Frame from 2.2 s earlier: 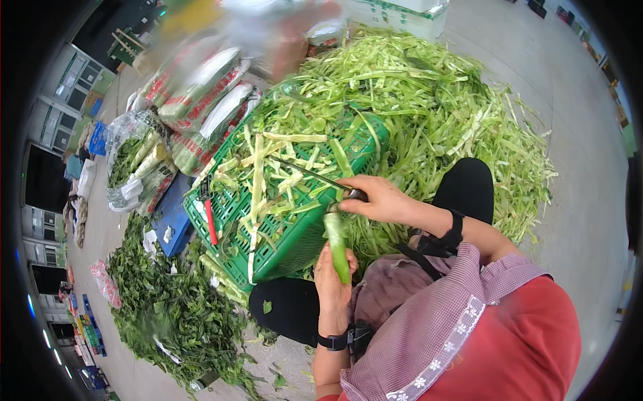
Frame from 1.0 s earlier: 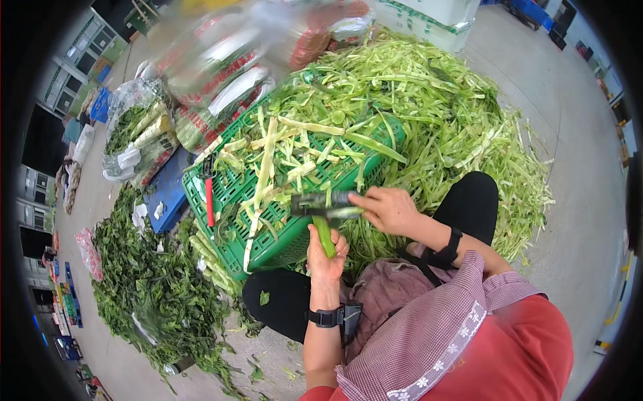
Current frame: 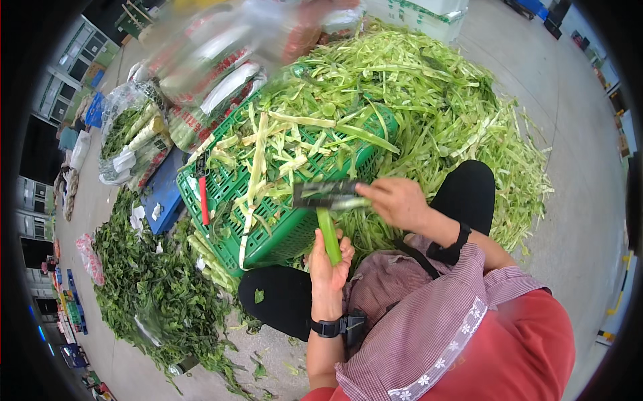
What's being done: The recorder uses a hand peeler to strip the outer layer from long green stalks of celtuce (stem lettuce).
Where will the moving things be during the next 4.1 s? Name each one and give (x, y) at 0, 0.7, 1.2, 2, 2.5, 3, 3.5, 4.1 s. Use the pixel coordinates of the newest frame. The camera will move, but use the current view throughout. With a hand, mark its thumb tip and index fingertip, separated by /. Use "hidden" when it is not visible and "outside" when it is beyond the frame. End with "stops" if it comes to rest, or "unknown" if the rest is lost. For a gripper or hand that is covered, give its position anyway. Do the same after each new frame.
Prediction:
black peeler knife: (332, 194) (350, 166) (337, 201) (330, 216) (326, 232) (339, 202) (363, 198) (331, 148)
short celtuce piece: (328, 231) (328, 236) (322, 236) (325, 246) (324, 255) (317, 232) (304, 246) outside
left hand: (315, 230)/(332, 230) (316, 233)/(332, 230) (306, 235)/(322, 227) (310, 234)/(323, 224) (304, 238)/(319, 227) (326, 239)/(313, 235) (314, 246)/(293, 248) outside
right hand: (375, 201)/(361, 188) (382, 190)/(372, 173) (378, 208)/(365, 196) (373, 221)/(359, 208) (372, 228)/(358, 217) (370, 219)/(362, 207) (394, 207)/(389, 196) (373, 130)/(348, 122)

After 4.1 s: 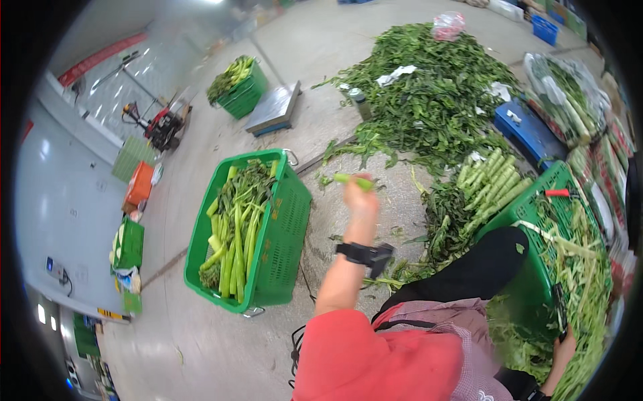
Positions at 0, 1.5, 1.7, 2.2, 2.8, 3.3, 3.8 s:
black peeler knife: (560, 309) (577, 316) (576, 376) (592, 346) (533, 315) (551, 324) (569, 338)
long celtuce stalk: hidden (503, 207) (491, 204) (558, 272) (531, 315) (528, 324) (524, 330)
left hand: (351, 175)/(354, 173) (488, 223)/(484, 214) (487, 203)/(486, 202) (550, 260)/(546, 279) (522, 304)/(515, 318) (519, 314)/(508, 327) (523, 323)/(519, 326)
right hand: (559, 344)/(571, 325) (584, 339)/(588, 337) unknown

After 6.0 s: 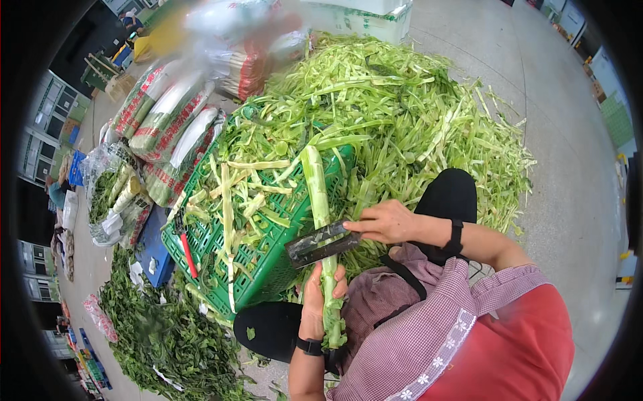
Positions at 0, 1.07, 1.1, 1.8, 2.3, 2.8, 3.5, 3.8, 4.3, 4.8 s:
black peeler knife: (323, 244) (341, 137) (353, 125) (311, 183) (313, 194) (332, 157) (319, 173) (322, 172) (329, 166) (320, 157)
left hand: (316, 258)/(335, 274) (327, 261)/(340, 253) (327, 262)/(342, 256) (315, 262)/(329, 258) (322, 270)/(334, 260) (314, 268)/(325, 256) (319, 267)/(337, 263) (313, 262)/(337, 263) (309, 262)/(332, 269) (315, 264)/(326, 253)
right hand: (364, 235)/(345, 224) (372, 162)/(363, 146) (375, 152)/(367, 136) (344, 192)/(333, 177) (353, 196)/(342, 183) (359, 179)/(348, 164) (353, 181)/(341, 164) (356, 185)/(348, 167) (363, 179)/(356, 160) (351, 170)/(344, 154)

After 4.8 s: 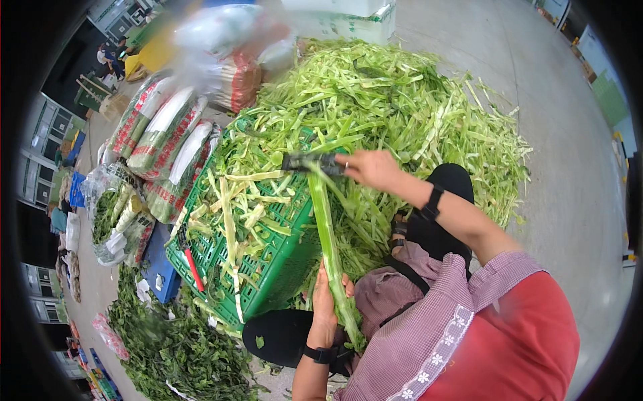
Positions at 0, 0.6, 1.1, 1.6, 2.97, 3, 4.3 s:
black peeler knife: (316, 163) (339, 137) (348, 131) (347, 134) (333, 239) (336, 235) (378, 154)
long celtuce stalk: (331, 256) (328, 255) (324, 247) (326, 252) (330, 242) (332, 245) (354, 272)
left hand: (319, 269)/(329, 257) (317, 266)/(342, 278) (312, 267)/(337, 284) (323, 271)/(341, 272) (342, 244)/(332, 235) (345, 246)/(334, 237) (359, 269)/(343, 255)
right hand: (347, 174)/(340, 159) (366, 153)/(360, 139) (368, 159)/(360, 145) (367, 154)/(361, 139) (385, 221)/(363, 203) (386, 220)/(363, 203) (414, 169)/(406, 148)

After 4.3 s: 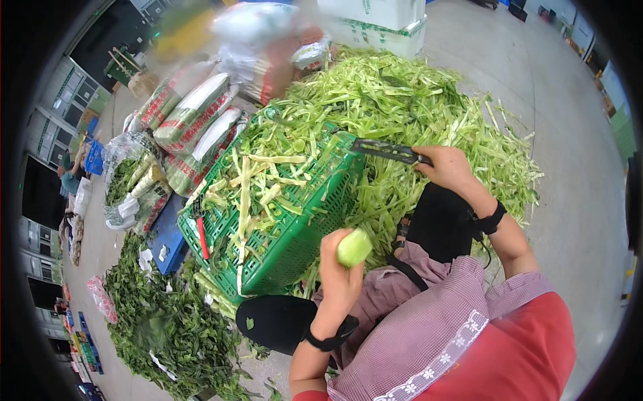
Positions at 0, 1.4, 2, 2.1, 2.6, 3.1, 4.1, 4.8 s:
black peeler knife: (388, 151) (327, 166) (333, 134) (311, 194) (314, 215) (316, 220) (324, 173) (338, 142)
long celtuce stalk: (353, 250) (322, 220) (313, 224) (313, 218) (318, 217) (320, 218) (322, 216) (329, 217)
left hand: (358, 248)/(345, 231) (325, 256)/(323, 240) (309, 261)/(316, 255) (312, 253)/(320, 254) (322, 253)/(326, 247) (329, 256)/(320, 244) (335, 254)/(327, 242) (335, 252)/(336, 243)
right hand: (420, 168)/(414, 149) (359, 175)/(347, 160) (361, 151)/(355, 137) (348, 194)/(333, 183) (350, 208)/(335, 198) (353, 212)/(339, 204) (357, 182)/(347, 167) (366, 153)/(362, 141)

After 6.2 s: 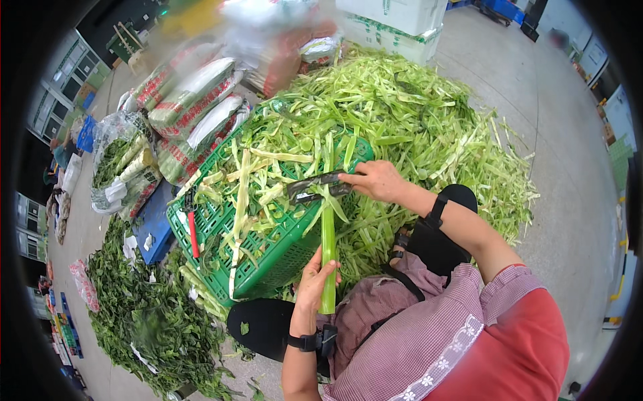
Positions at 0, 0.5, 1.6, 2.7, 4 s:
black peeler knife: (320, 187) (373, 112) (325, 203) (356, 141) (362, 134)
left hand: (335, 261)/(328, 242) (336, 271)/(319, 249) (346, 262)/(337, 244) (346, 274)/(324, 251) (339, 281)/(318, 255)
right hand: (355, 191)/(341, 179) (381, 130)/(379, 116) (362, 204)/(347, 189) (356, 178)/(361, 159) (382, 155)/(379, 142)

